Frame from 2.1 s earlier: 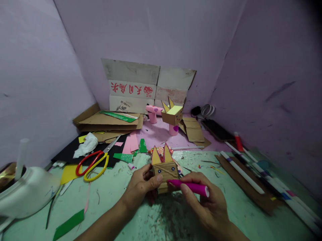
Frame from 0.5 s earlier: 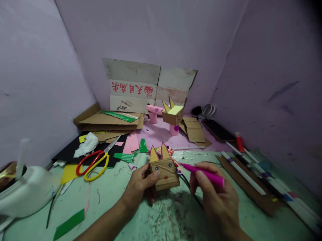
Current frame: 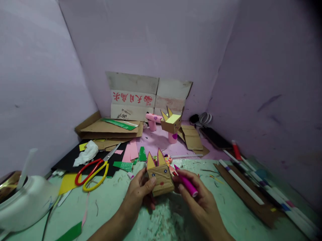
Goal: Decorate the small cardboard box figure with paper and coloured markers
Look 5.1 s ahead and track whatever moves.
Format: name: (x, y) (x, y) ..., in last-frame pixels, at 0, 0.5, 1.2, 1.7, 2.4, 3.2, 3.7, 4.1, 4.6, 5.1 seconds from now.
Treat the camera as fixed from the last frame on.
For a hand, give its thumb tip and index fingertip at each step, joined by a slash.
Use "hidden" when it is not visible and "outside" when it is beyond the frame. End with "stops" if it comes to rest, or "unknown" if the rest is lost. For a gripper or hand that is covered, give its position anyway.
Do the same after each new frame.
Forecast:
magenta marker: (187, 183) (186, 180) (199, 174) (201, 179) (190, 186) (189, 186) (188, 185) (188, 186) (188, 186) (191, 185)
left hand: (158, 176)/(155, 167) (155, 178)/(160, 173) (156, 177)/(157, 172) (157, 181)/(156, 173) (158, 183)/(156, 173) stops
right hand: (180, 184)/(176, 172) (183, 180)/(179, 169) (196, 169)/(190, 169) (195, 174)/(193, 176) (184, 184)/(182, 180) (182, 185)/(179, 180) (182, 185)/(179, 179) (181, 185)/(178, 179) (182, 185)/(178, 180) (184, 183)/(181, 179)

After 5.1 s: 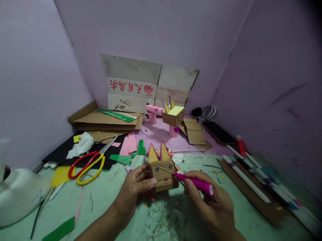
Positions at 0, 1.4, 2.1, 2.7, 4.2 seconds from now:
magenta marker: (194, 183) (193, 182) (194, 183) (199, 183) (188, 189)
right hand: (186, 181)/(184, 177) (186, 180)/(183, 176) (185, 181)/(183, 178) (191, 180)/(189, 176) (183, 187)/(179, 184)

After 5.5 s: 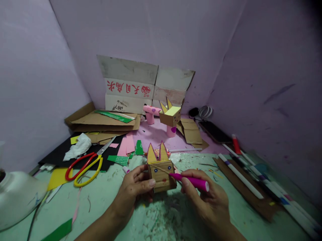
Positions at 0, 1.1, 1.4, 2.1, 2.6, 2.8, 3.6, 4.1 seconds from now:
magenta marker: (190, 181) (189, 181) (191, 180) (179, 186) (177, 186) (177, 184) (176, 186) (189, 179)
right hand: (184, 179)/(181, 176) (183, 179)/(181, 177) (185, 178)/(183, 175) (173, 184)/(169, 180) (172, 183)/(168, 180) (172, 183)/(168, 179) (171, 183)/(168, 181) (183, 176)/(181, 172)

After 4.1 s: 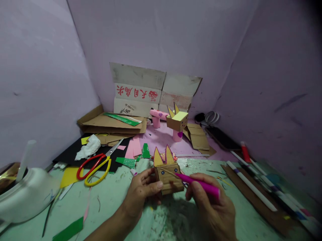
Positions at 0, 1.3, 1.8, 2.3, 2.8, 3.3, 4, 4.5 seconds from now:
cardboard box cat head with yellow ears: (169, 177) (161, 170) stops
magenta marker: (198, 184) (221, 169) (219, 172) (189, 207) (181, 217) (178, 211) (178, 211) (180, 213)
small white and magenta marker cap: (133, 172) (133, 172) (134, 173) (145, 201) (149, 207) stops
left hand: (163, 183)/(162, 171) (69, 184)/(76, 184) (132, 176)/(137, 178) (144, 203)/(148, 206) (152, 207)/(157, 212) (152, 205)/(157, 210) (152, 204)/(156, 208) (150, 206)/(155, 209)
right hand: (192, 181)/(189, 177) (211, 166)/(212, 163) (213, 167)/(210, 166) (182, 207)/(177, 204) (174, 219)/(170, 212) (171, 215)/(166, 213) (171, 212)/(167, 209) (172, 217)/(169, 209)

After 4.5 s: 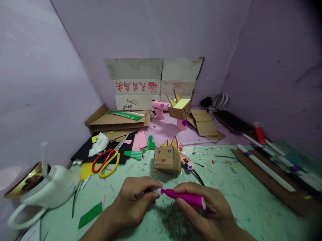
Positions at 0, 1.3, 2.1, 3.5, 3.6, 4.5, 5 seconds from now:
cardboard box cat head with yellow ears: (167, 159) (168, 157) (172, 165) stops
magenta marker: (184, 197) (195, 163) (201, 163) (192, 175) (191, 175) (193, 175) (197, 175)
left hand: (157, 192)/(162, 194) (162, 158)/(163, 158) (168, 172)/(161, 166) (169, 175)/(161, 159) stops
right hand: (178, 200)/(173, 194) (196, 158)/(189, 158) (199, 160)/(194, 160) (187, 173)/(182, 170) (186, 174)/(181, 170) (187, 172)/(183, 170) (192, 171)/(189, 169)

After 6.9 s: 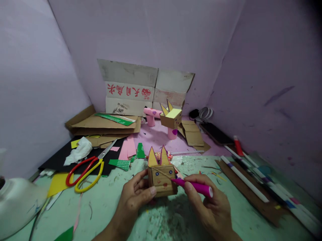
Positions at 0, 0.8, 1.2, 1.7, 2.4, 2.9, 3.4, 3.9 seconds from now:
magenta marker: (193, 186) (204, 180) (202, 180) (191, 185) stops
right hand: (187, 182)/(184, 183) (196, 176)/(194, 178) (196, 175)/(193, 176) (186, 181)/(183, 180) (184, 183)/(181, 182) stops

